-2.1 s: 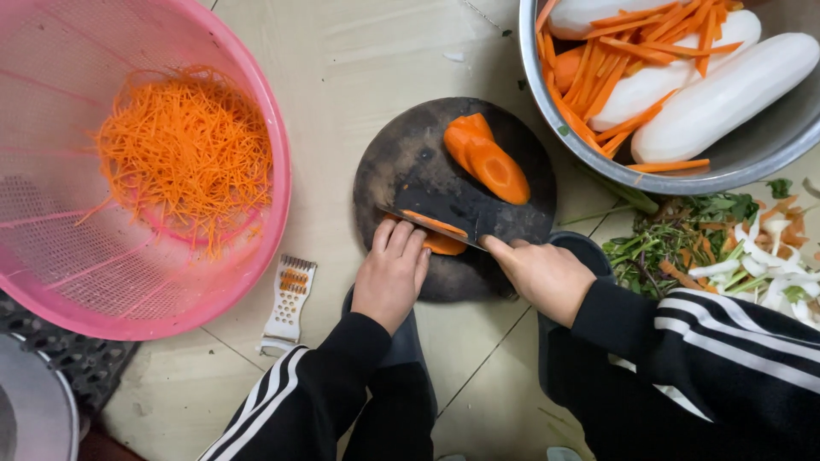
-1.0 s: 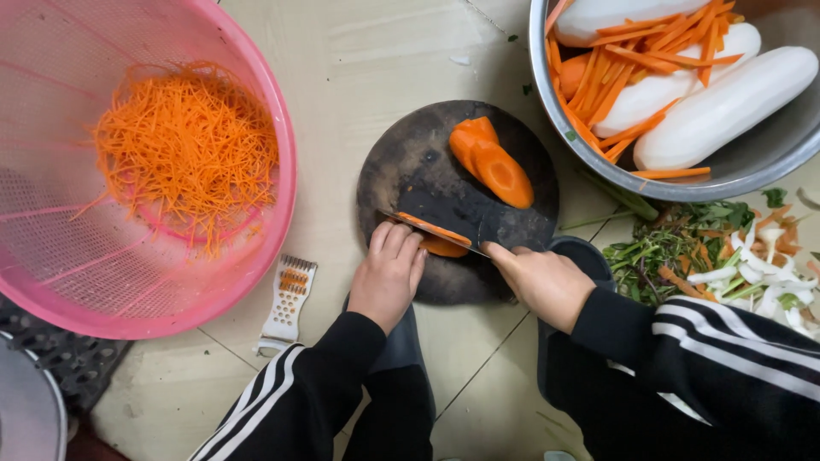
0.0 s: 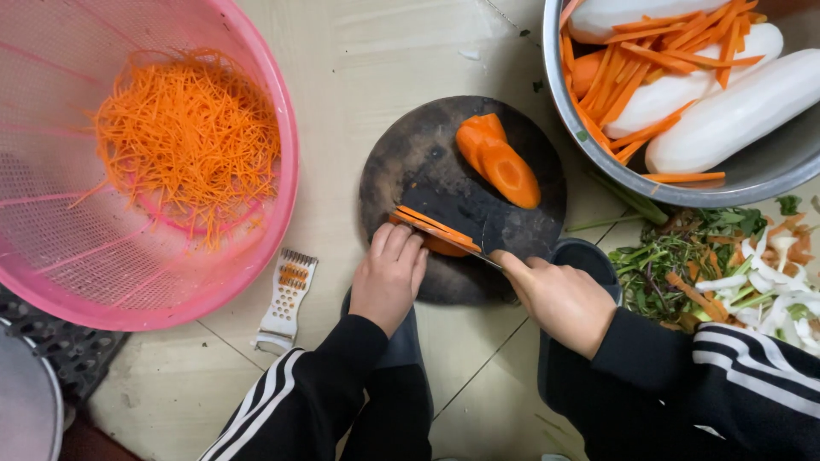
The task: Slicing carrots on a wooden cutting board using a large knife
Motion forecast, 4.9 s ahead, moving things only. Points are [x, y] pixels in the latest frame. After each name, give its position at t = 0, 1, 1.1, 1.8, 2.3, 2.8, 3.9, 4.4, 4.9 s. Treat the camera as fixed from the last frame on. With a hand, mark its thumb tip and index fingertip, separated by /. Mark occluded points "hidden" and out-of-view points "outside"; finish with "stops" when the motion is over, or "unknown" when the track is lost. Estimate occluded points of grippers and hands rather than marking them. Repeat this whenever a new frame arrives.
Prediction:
large kitchen knife: [459, 245] [453, 241] [453, 243] [455, 245] [454, 242] [445, 250] [443, 250] [440, 250] [447, 243]
oval carrot slice: [438, 241] [440, 245] [440, 245] [436, 242] [438, 243] [427, 244] [425, 243] [420, 244] [418, 250]
left hand: [426, 248]/[421, 236] [423, 251]/[422, 237] [423, 249]/[422, 237] [419, 247]/[417, 240] [417, 247]/[418, 242] [417, 251]/[414, 246] [414, 252]/[411, 248] [412, 253]/[412, 249] [411, 254]/[410, 242]
right hand: [516, 276]/[500, 257] [505, 271]/[496, 256] [506, 272]/[495, 254] [510, 276]/[497, 259] [500, 270]/[489, 253] [500, 282]/[485, 263] [496, 284]/[481, 265] [490, 281]/[482, 264] [500, 279]/[493, 263]

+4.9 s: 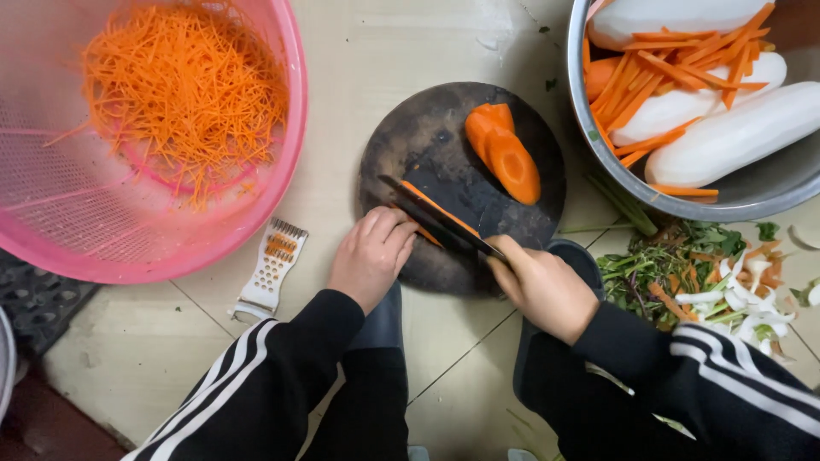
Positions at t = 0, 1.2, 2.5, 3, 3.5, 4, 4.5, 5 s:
large kitchen knife: [448, 225] [649, 185] [634, 141] [582, 170] [486, 201] [470, 206] stops
oval carrot slice: [420, 228] [644, 136] hidden hidden hidden hidden hidden hidden
oval carrot slice: [514, 168] [514, 168] [525, 178] [498, 194] [445, 200] stops
left hand: [414, 231]/[413, 220] [727, 64]/outside [527, 159]/[538, 143] [495, 188]/[501, 177] [446, 217]/[451, 206] [454, 208]/[449, 201] [457, 209]/[450, 200] [448, 210]/[445, 199]
right hand: [496, 265]/[491, 250] [666, 246]/[705, 200] [638, 230]/[664, 196] [596, 238]/[613, 199] [530, 241]/[520, 213] [520, 245]/[504, 217] [515, 247]/[497, 216] [517, 241]/[502, 222]

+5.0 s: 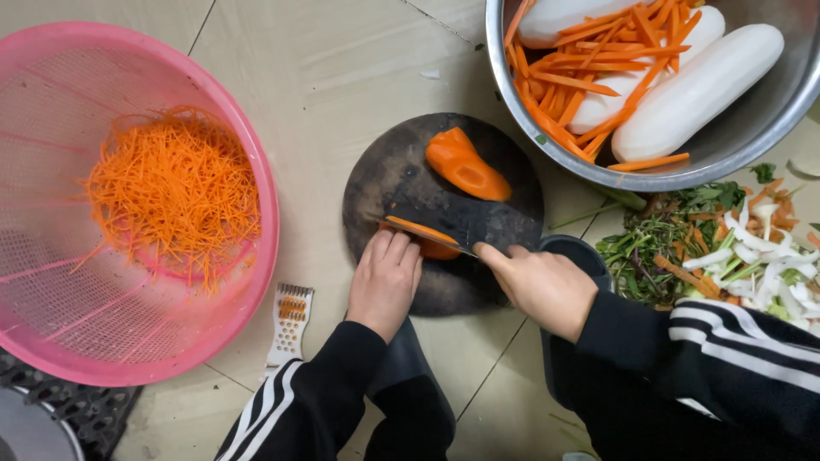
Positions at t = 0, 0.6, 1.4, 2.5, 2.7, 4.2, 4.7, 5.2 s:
left hand: [426, 252]/[420, 241] [423, 251]/[420, 241] [418, 254]/[414, 241] [416, 251]/[416, 242] [415, 251]/[413, 245] [409, 253]/[409, 249] stops
right hand: [501, 265]/[484, 248] [503, 269]/[483, 249] [507, 271]/[496, 260] [498, 265]/[487, 248] [505, 272]/[490, 260] [502, 278]/[495, 272] [501, 276]/[484, 258] [501, 275]/[489, 262]

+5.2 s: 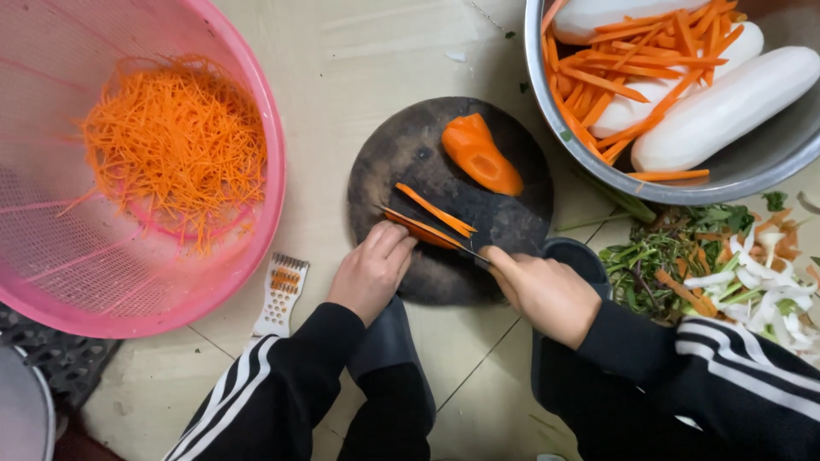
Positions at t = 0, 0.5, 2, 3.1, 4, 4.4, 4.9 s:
large kitchen knife: [451, 243] [447, 245] [612, 137] [601, 179] [606, 122] [583, 123] [562, 164]
oval carrot slice: [425, 233] [420, 234] [605, 88] hidden hidden hidden hidden
left hand: [411, 244]/[413, 236] [412, 245]/[413, 238] [430, 210]/[431, 206] [604, 86]/[635, 48] [249, 406]/[265, 386] [398, 418]/[377, 431] [473, 166]/[476, 163]
right hand: [499, 271]/[488, 256] [498, 276]/[488, 262] [641, 221]/[663, 170] [630, 249]/[650, 184] [629, 209]/[652, 164] [611, 212]/[629, 163] [578, 226]/[582, 192]

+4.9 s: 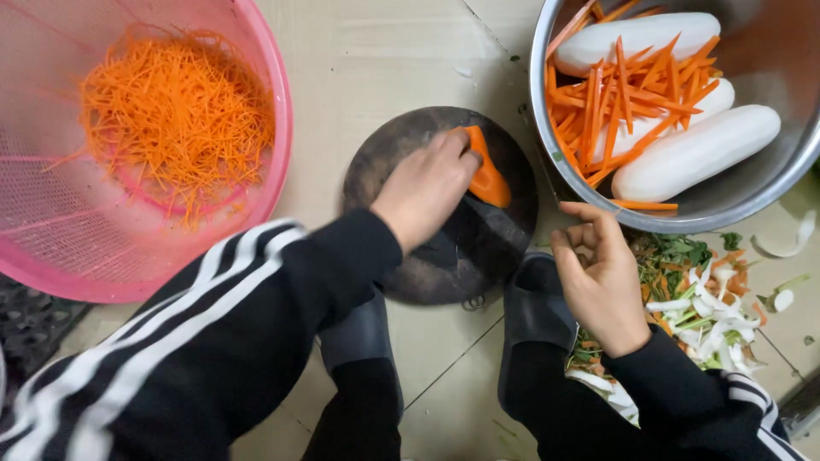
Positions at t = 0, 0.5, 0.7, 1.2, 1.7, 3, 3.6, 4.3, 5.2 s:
large kitchen knife: [548, 179] [527, 166] [525, 166] [449, 216] [446, 211] [430, 211] [441, 211] [438, 221] [435, 220]
oval carrot slice: [484, 179] [478, 178] [466, 182] [413, 208] [412, 203] [408, 205] [412, 206] [417, 213] [420, 216]
left hand: [465, 171]/[469, 169] [464, 149]/[474, 147] [450, 177]/[446, 164] [388, 218]/[384, 189] [397, 217]/[395, 195] [399, 214]/[398, 199] [402, 218]/[394, 196] [406, 225]/[393, 202] [408, 223]/[393, 204]
right hand: [558, 239]/[564, 207] [549, 240]/[560, 207] [548, 242]/[557, 209] [495, 255]/[480, 228] [495, 253]/[480, 224] [486, 246]/[469, 223] [491, 244]/[482, 233] [496, 263]/[479, 240] [483, 256]/[476, 241]

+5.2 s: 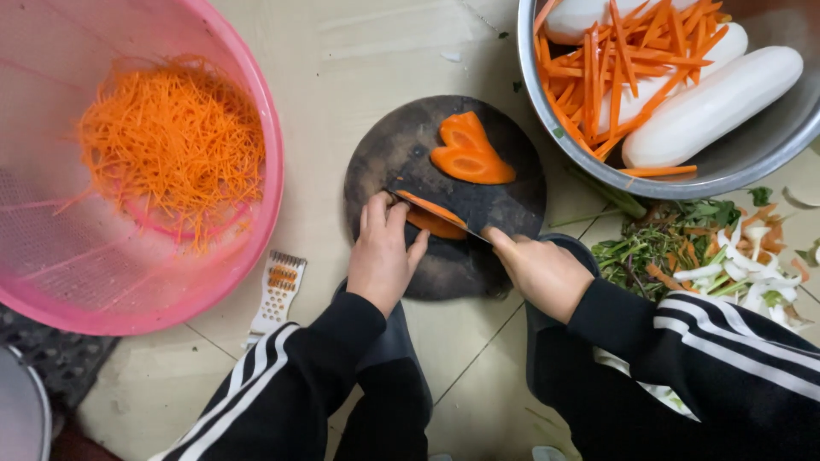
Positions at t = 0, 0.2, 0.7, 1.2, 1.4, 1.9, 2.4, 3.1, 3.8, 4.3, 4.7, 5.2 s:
left hand: [422, 229]/[405, 211] [422, 230]/[405, 211] [418, 236]/[413, 216] [416, 234]/[412, 217] [414, 234]/[411, 216] [413, 238]/[414, 215] [413, 244]/[411, 223] [407, 244]/[410, 222] [407, 247]/[414, 221] stops

